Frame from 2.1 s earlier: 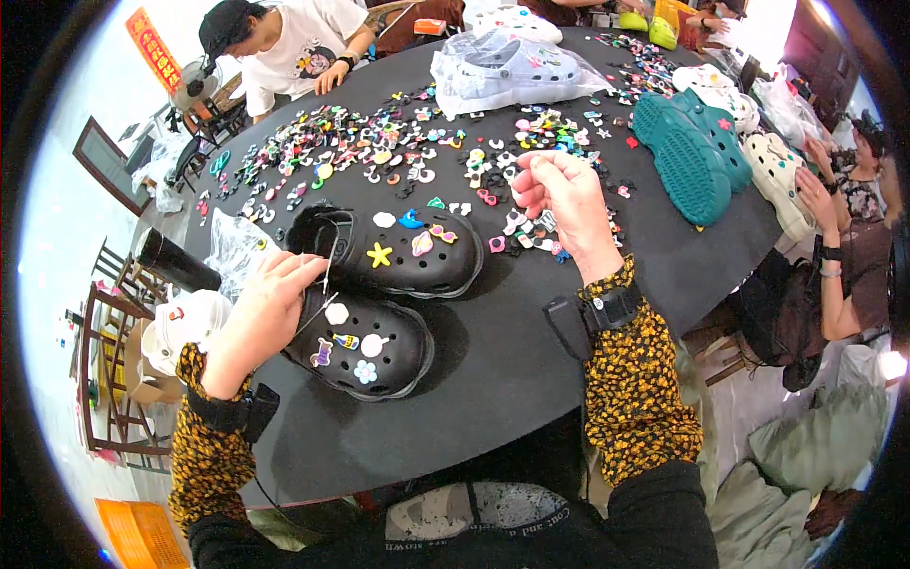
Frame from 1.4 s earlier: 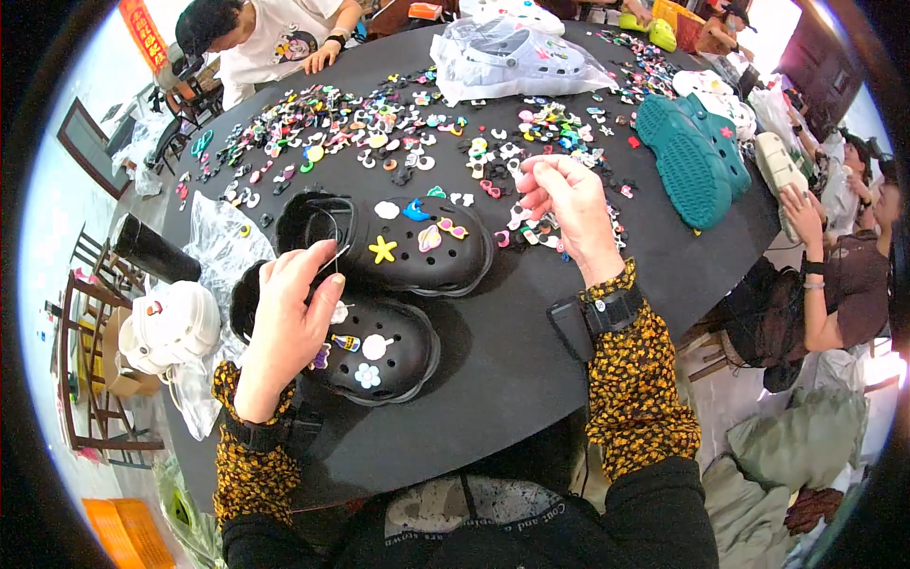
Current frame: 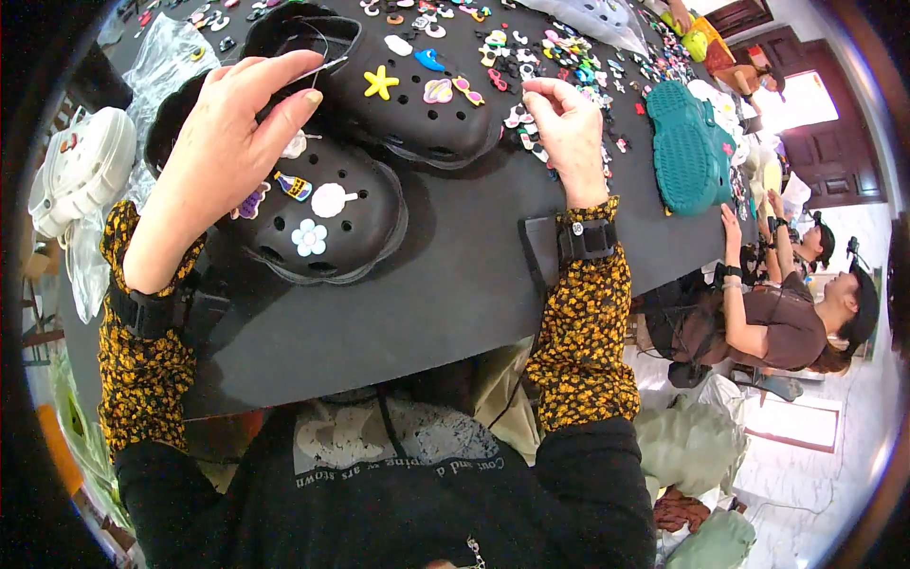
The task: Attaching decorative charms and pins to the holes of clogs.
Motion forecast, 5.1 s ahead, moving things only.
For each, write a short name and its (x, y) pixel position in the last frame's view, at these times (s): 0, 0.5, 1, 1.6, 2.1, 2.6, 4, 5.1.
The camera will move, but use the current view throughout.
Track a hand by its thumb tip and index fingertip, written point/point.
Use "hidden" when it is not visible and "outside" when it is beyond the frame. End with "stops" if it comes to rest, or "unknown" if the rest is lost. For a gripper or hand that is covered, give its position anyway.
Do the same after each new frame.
small pink and white charm: hidden hidden (515, 115) (531, 90) (543, 101) (430, 60) (429, 75) (440, 70)
thin plastic tag string: (324, 67) (316, 62) (320, 63) (329, 63) (330, 83) (347, 76) hidden (342, 77)
left hand: (296, 99)/(309, 58) (294, 92)/(308, 53) (298, 94)/(309, 55) (305, 94)/(317, 55) (316, 112)/(318, 73) (333, 108)/(331, 68) unknown
right hand: (528, 97)/(526, 85) (514, 108)/(514, 99) (519, 102)/(512, 98) (541, 84)/(528, 80) (554, 90)/(551, 79) (446, 64)/(434, 58) (442, 86)/(444, 79) (451, 82)/(452, 77)

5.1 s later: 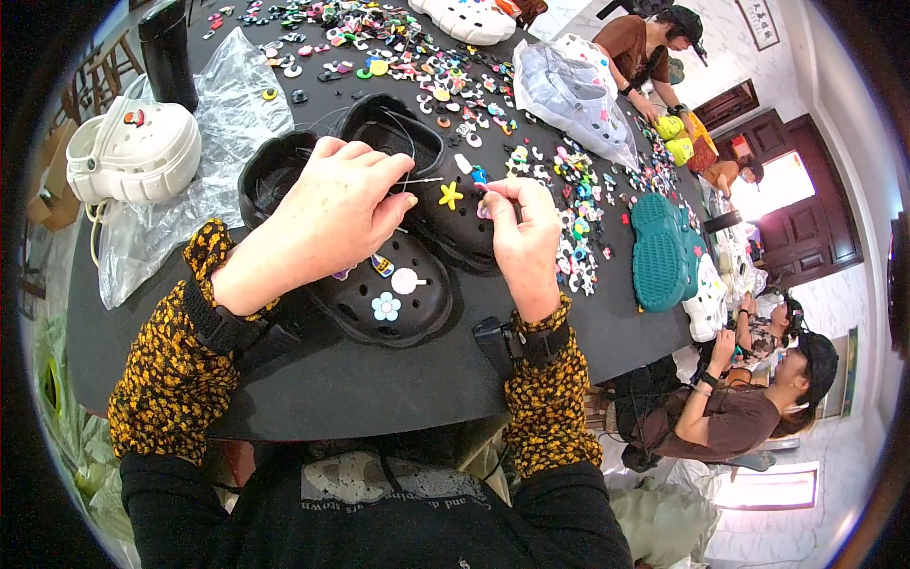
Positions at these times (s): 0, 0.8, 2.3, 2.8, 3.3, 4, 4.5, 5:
small pink and white charm: (482, 186) (471, 195) (446, 201) (463, 191) (464, 191) (484, 180) (476, 208) (467, 206)
thin plastic tag string: (417, 181) (416, 180) (414, 207) (411, 186) stops
left hand: (400, 200)/(404, 169) (398, 201)/(405, 168) (394, 204)/(406, 190) (388, 204)/(405, 173) stops
right hand: (489, 198)/(490, 193) (484, 212)/(483, 200) (458, 225)/(452, 207) (479, 208)/(465, 201) (482, 199)/(475, 196) (494, 181)/(489, 180) (491, 206)/(487, 202) (483, 208)/(482, 201)

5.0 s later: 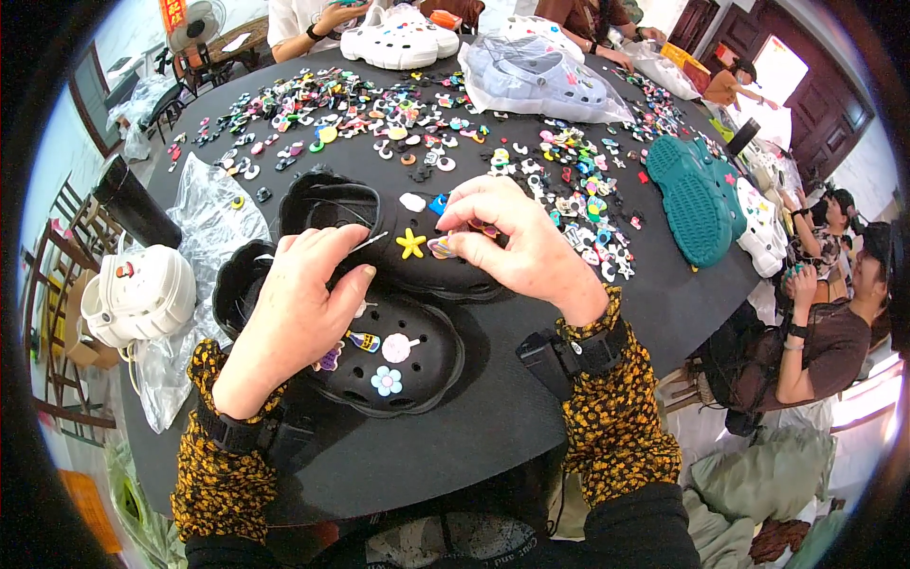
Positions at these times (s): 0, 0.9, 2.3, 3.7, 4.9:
thin plastic tag string: (370, 242) (368, 241) (383, 259) (370, 241) (383, 266)
left hand: (360, 276)/(360, 233) (361, 273)/(361, 234) (368, 274)/(371, 254) (360, 268)/(365, 234) (367, 268)/(382, 252)
right hand: (460, 236)/(455, 229) (549, 165)/(550, 151) (444, 207)/(444, 190) (536, 170)/(533, 174) (537, 208)/(535, 200)

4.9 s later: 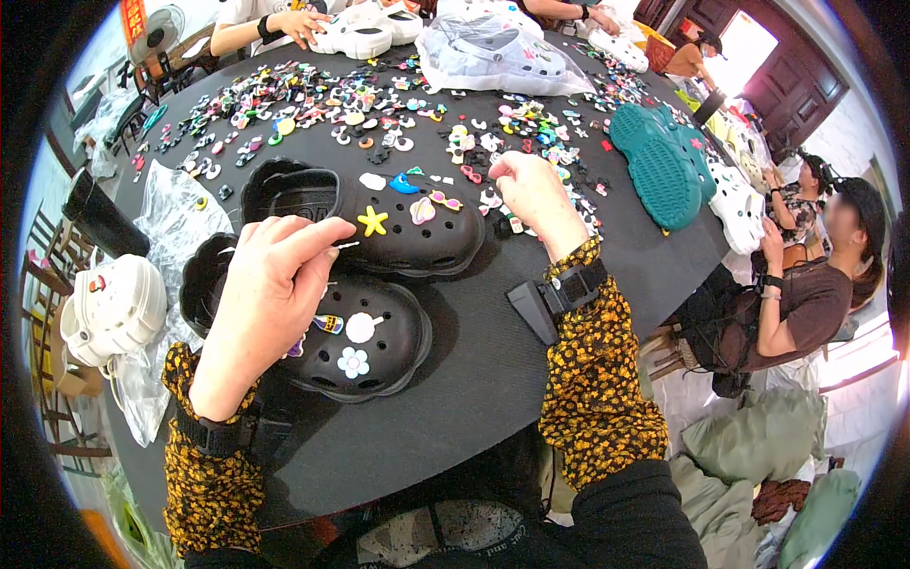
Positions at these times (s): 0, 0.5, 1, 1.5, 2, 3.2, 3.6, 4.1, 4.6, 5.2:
black clog with flower and bottle charms: (341, 333) (341, 333) (341, 333) (341, 333) (341, 333) (341, 333) (341, 333) (341, 333) (322, 328) (326, 323)
pink and yellow cupcake charm: hidden hidden (478, 158) (470, 153) (462, 160) (468, 164) (459, 162) (388, 229) (360, 289) (352, 275)
thin plastic tag string: (343, 246) (345, 246) (345, 246) (347, 246) (346, 246) (349, 244) (351, 245) (347, 234) (307, 263) (292, 246)
left hand: (327, 250)/(341, 232) (324, 251)/(341, 231) (324, 253)/(339, 231) (325, 252)/(340, 232) (324, 254)/(339, 232) (325, 254)/(342, 232) (325, 252)/(343, 232) (321, 252)/(335, 231) (261, 230)/(267, 233) (294, 292)/(271, 304)
right hand: (498, 180)/(496, 173) (487, 181)/(485, 170) (485, 158)/(467, 142) (480, 153)/(469, 139) (472, 159)/(470, 143) (475, 158)/(464, 140) (463, 165)/(455, 141) (390, 228)/(380, 197) (376, 287)/(363, 279) (361, 270)/(360, 261)

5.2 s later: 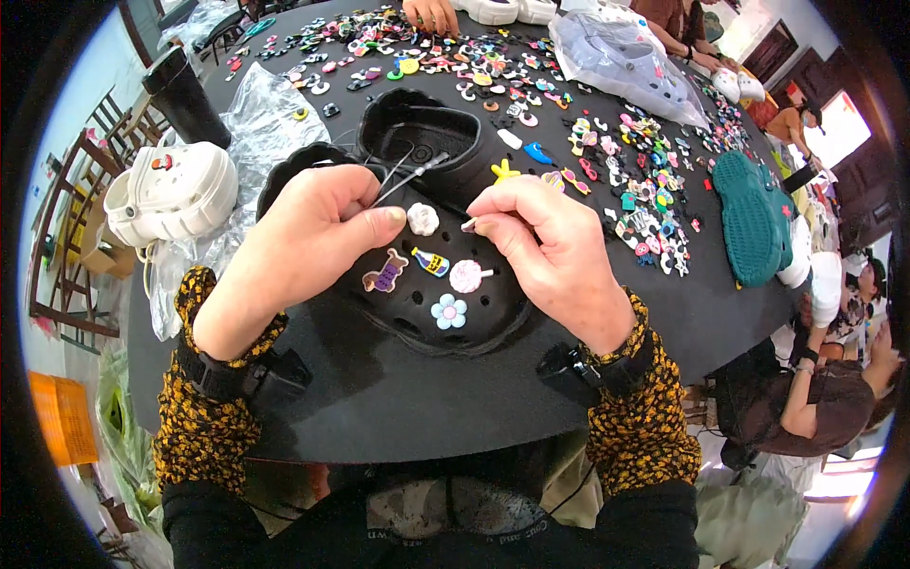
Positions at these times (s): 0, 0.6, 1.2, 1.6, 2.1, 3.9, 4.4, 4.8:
pink and yellow cupcake charm: (469, 226) (449, 266) (457, 262) (457, 265) (445, 273) (446, 272) (457, 268) (446, 270)
thin plastic tag string: (408, 178) (421, 163) (432, 167) (433, 170) (432, 168) (425, 162) (431, 164) (435, 170)
left hand: (397, 225)/(364, 230) (420, 207)/(381, 211) (422, 214)/(395, 208) stops
right hand: (480, 225)/(482, 215) (468, 281)/(467, 265) (471, 273)/(476, 264) (469, 275)/(476, 264) (459, 287)/(463, 275) (491, 310)/(463, 286) (463, 265)/(485, 249) (451, 266)/(474, 240)

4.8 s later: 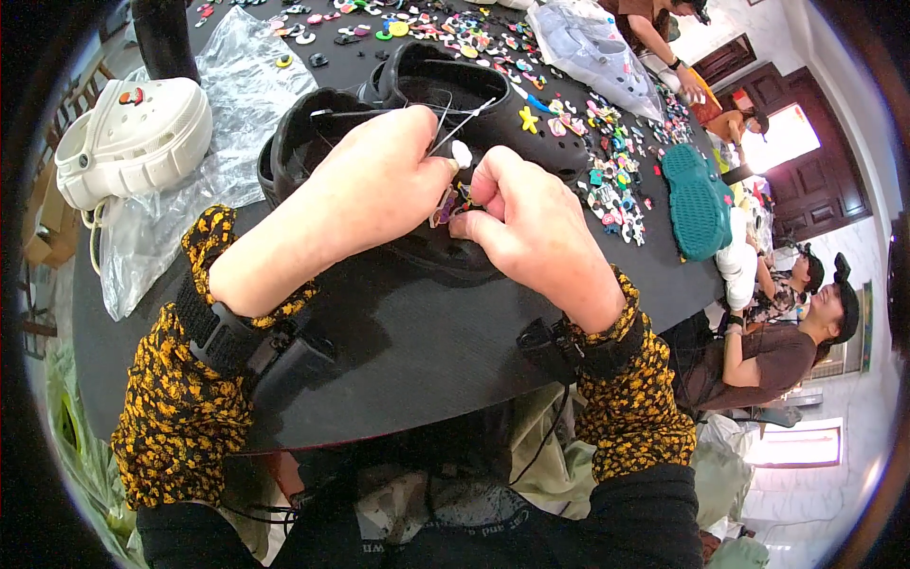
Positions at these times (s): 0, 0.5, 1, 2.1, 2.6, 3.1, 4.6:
black clog with flower and bottle charms: (427, 228) (428, 213) (429, 208) (427, 192) stops
left hand: (442, 163)/(413, 157) (436, 160)/(416, 155) (441, 153)/(407, 153) (315, 33)/outside (257, 54)/(271, 38) (349, 120)/(350, 103) (491, 394)/(460, 371)
right hand: (462, 222)/(489, 197) (474, 222)/(496, 202) (510, 242)/(508, 219) (753, 103)/(726, 91) (698, 330)/(689, 335) (539, 491)/(542, 487) (500, 519)/(495, 519)

